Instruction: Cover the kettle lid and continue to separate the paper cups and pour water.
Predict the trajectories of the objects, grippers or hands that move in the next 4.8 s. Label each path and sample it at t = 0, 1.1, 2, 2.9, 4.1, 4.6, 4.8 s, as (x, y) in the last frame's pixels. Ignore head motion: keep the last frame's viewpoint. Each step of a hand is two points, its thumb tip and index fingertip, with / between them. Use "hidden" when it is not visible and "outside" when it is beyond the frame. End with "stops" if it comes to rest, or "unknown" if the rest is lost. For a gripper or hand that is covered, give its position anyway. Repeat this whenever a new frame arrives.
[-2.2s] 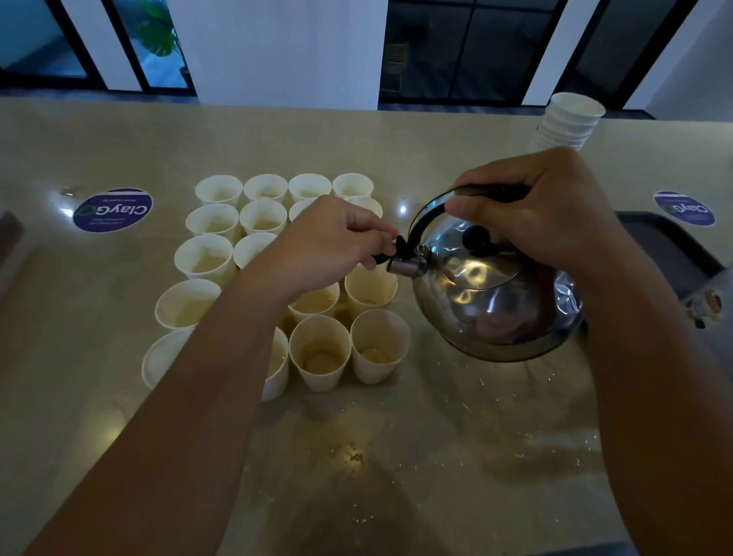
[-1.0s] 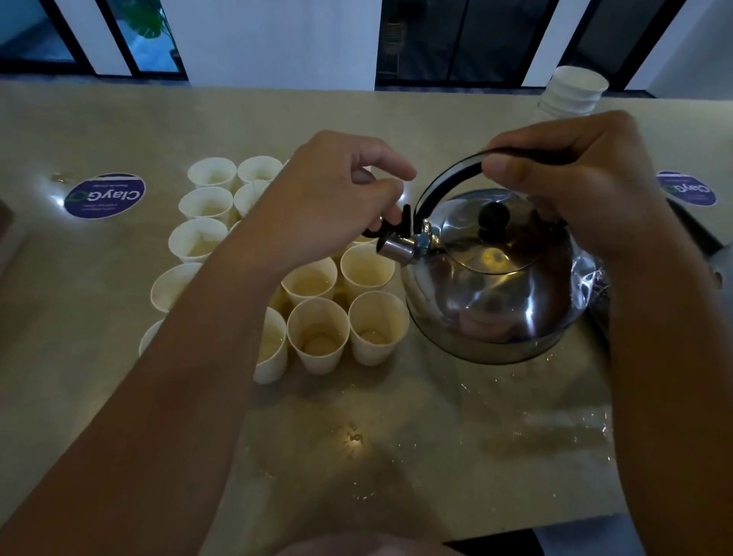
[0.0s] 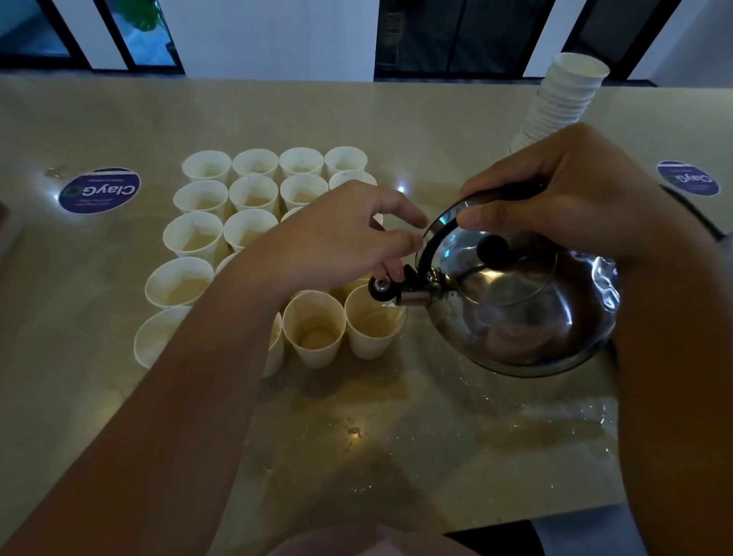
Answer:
stainless steel kettle: (518, 292) (500, 313) (502, 319) stops
stack of white paper cups: (567, 89) (567, 89) (567, 89) (560, 104) (593, 81) (634, 51) (669, 72)
left hand: (425, 235)/(435, 222) (504, 236)/(508, 217) (543, 147)/(537, 129) (551, 164)/(518, 129) (553, 165)/(529, 141) (646, 90)/outside (697, 103)/(661, 6)
right hand: (468, 221)/(450, 192) (545, 222)/(537, 215) (566, 124)/(599, 113) (531, 123)/(571, 106) (564, 92)/(597, 82) (614, 38)/(642, 35) outside

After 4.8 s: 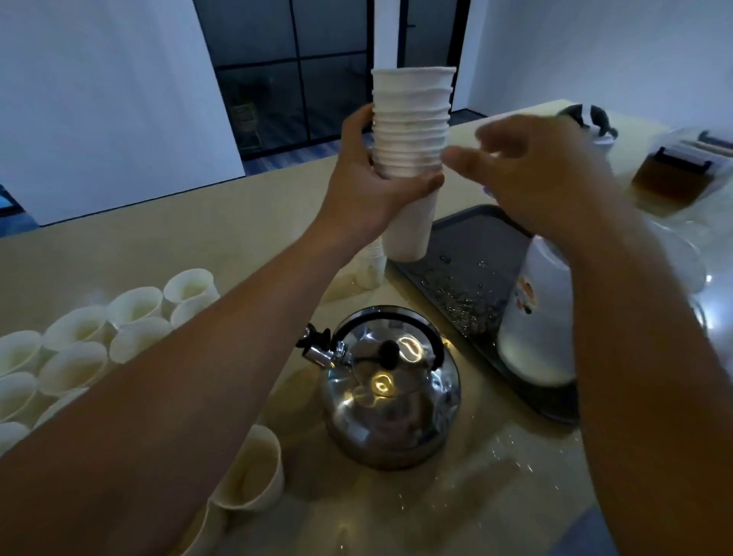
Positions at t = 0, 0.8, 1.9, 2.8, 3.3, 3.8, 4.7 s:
stainless steel kettle: (389, 390) (389, 390) (389, 390) (392, 395) (505, 323) (557, 327) (511, 408)
clear plastic pitcher: (555, 310) (605, 307) (671, 263) (698, 277) stops
stack of white paper cups: (409, 161) (512, 208) (547, 240) (366, 188) (358, 174) (405, 297) (376, 457)
left hand: (437, 181)/(381, 113) (546, 229)/(486, 154) (579, 264)/(532, 199) (402, 206)/(342, 156) (396, 191)/(329, 150) (438, 320)/(382, 264) (411, 445)/(335, 393)
right hand: (444, 142)/(476, 132) (562, 286)/(549, 253) (642, 224)/(634, 199) (378, 332)/(376, 306) (529, 229)/(535, 222) (572, 247)/(575, 240) (376, 360)/(363, 360)

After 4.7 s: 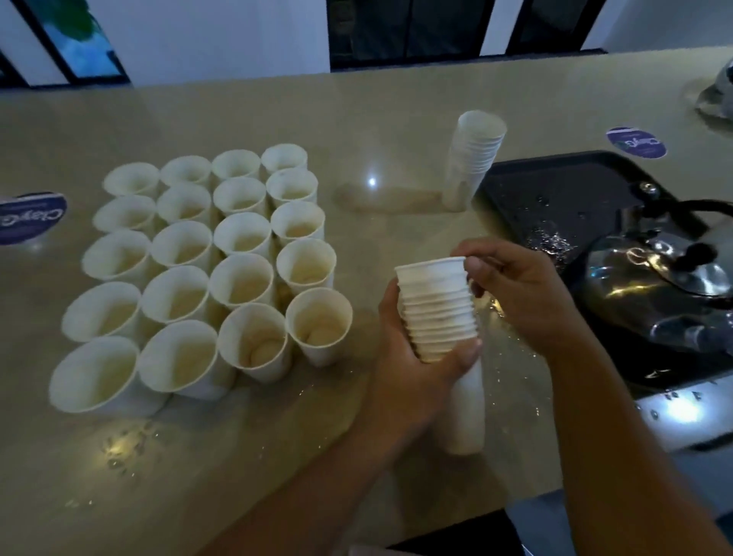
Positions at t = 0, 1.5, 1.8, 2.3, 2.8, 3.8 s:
stainless steel kettle: (664, 287) (664, 287) (683, 272) (682, 270) (643, 228) (537, 256)
stack of white paper cups: (444, 344) (459, 347) stops
white paper cup: (433, 275) (411, 270) stops
left hand: (481, 345)/(420, 276) (541, 327)/(511, 210) (601, 168)/(612, 151) (578, 197)/(590, 188) (543, 172)/(556, 145) (429, 188)/(445, 196)
right hand: (463, 261)/(453, 256) (567, 199)/(569, 175) (727, 205)/(730, 191) (726, 197)/(730, 195) (644, 126)/(653, 108) (469, 155)/(458, 140)

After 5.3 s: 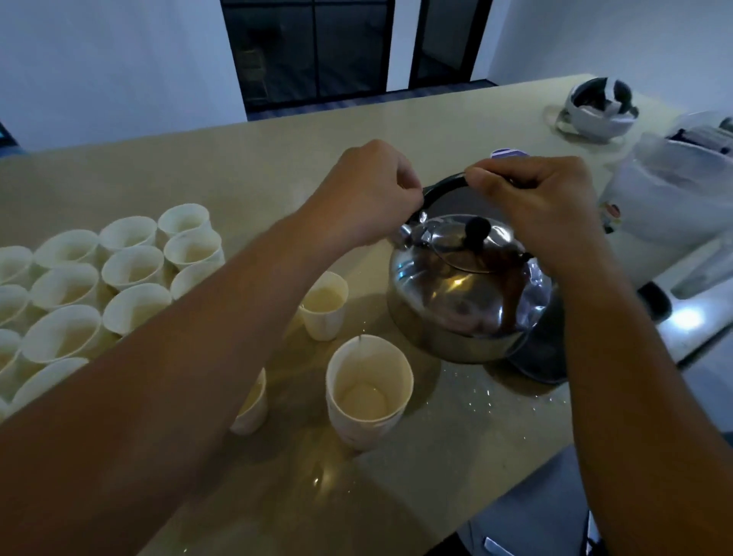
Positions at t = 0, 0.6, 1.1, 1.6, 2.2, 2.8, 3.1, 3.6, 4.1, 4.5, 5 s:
stainless steel kettle: (470, 287) (513, 258) (513, 271) stops
stack of white paper cups: (368, 390) (368, 390) (368, 390) (368, 390) (368, 390) (368, 390) (368, 390) (368, 390) (368, 390) (368, 390) (378, 405)
white paper cup: (323, 306) (323, 306) (323, 306) (323, 306) (290, 272) (242, 226) (230, 217) (230, 224) stops
white paper cup: hidden hidden hidden hidden hidden hidden hidden hidden hidden (360, 382) (378, 371)
left hand: (414, 189)/(426, 192) (497, 230)/(497, 196) (462, 243)/(475, 230) (313, 251)/(312, 254) (257, 263)/(254, 260) (197, 217)/(201, 211) (195, 216)/(198, 219) (220, 191)/(222, 180) (286, 257)/(309, 244) (359, 412)/(332, 291) (412, 427)/(379, 340)
right hand: (474, 169)/(470, 160) (545, 176)/(542, 171) (550, 196)/(551, 192) (346, 320)/(347, 275) (288, 304)/(293, 260) (241, 254)/(252, 222) (223, 246)/(244, 215) (250, 240)/(269, 207) (288, 255)/(326, 272) (356, 363)/(378, 341) (370, 323)/(370, 314)

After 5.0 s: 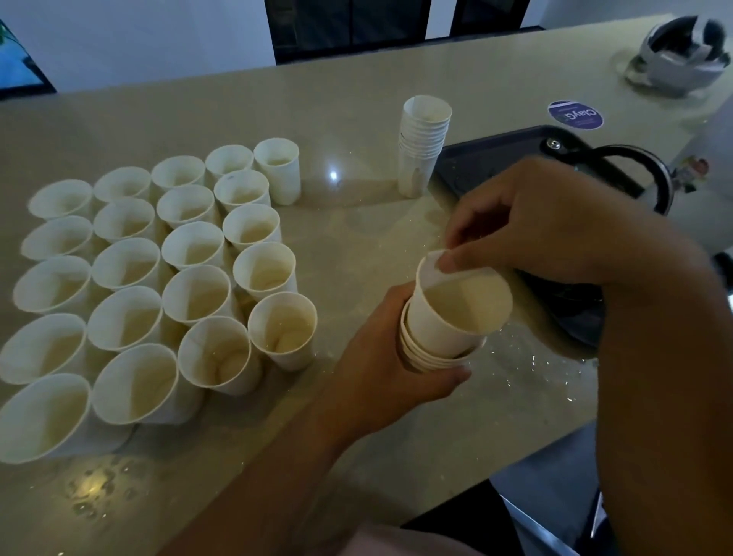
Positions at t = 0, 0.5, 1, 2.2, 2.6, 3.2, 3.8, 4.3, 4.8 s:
stainless steel kettle: (619, 183) (619, 183) (619, 183) (607, 205) (563, 224) (542, 237) (540, 240) (537, 242) (542, 238)
stack of white paper cups: (433, 350) (441, 334) (435, 339) stops
white paper cup: (458, 305) (452, 184) (401, 247) (405, 258) stops
left hand: (470, 371)/(441, 284) (475, 377)/(443, 290) (475, 384)/(444, 280) (429, 182)/(451, 159) (396, 164)/(433, 143) (397, 202)/(438, 189) (398, 206)/(446, 194) (396, 207)/(439, 193) (460, 170)/(502, 150)
right hand: (440, 263)/(440, 254) (475, 137)/(483, 138) (418, 227)/(426, 235) (643, 114)/(635, 119) (538, 112)/(535, 109) (474, 137)/(470, 123) (467, 136)/(463, 126) (464, 143)/(461, 128) (573, 111)/(569, 104)

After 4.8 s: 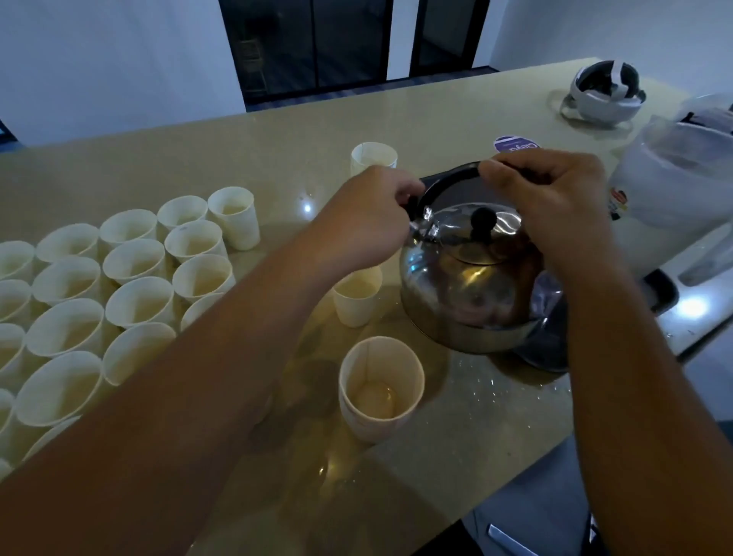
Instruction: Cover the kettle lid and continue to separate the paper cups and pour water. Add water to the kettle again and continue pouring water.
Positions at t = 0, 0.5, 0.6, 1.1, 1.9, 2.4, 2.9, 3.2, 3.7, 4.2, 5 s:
stainless steel kettle: (474, 277) (518, 237) (522, 239) (522, 259) (528, 256) (528, 256) (528, 256) (528, 256) (528, 256) (528, 256) (523, 263)
clear plastic pitcher: (670, 193) (670, 193) (670, 193) (670, 193) (670, 193) (670, 193) (670, 193) (670, 193) (670, 193) (670, 193) (692, 203)
white paper cup: (357, 297) (357, 297) (357, 297) (353, 293) (347, 288) (294, 266) (258, 245) (255, 244) (236, 232) (236, 232) hidden
left hand: (395, 217)/(433, 196) (500, 202)/(502, 161) (504, 206)/(506, 165) (513, 231)/(510, 189) (314, 273)/(308, 274) (257, 250)/(263, 250) (234, 234)/(228, 220) (228, 233)/(220, 221) (354, 199)/(361, 193) (532, 237)/(553, 186) (570, 214)/(549, 193)
right hand: (486, 162)/(484, 155) (559, 155)/(558, 158) (560, 162)/(560, 168) (561, 182)/(555, 186) (350, 321)/(353, 278) (298, 285)/(302, 252) (262, 265)/(269, 237) (259, 264)/(263, 237) (345, 228)/(346, 211) (649, 240)/(663, 264) outside

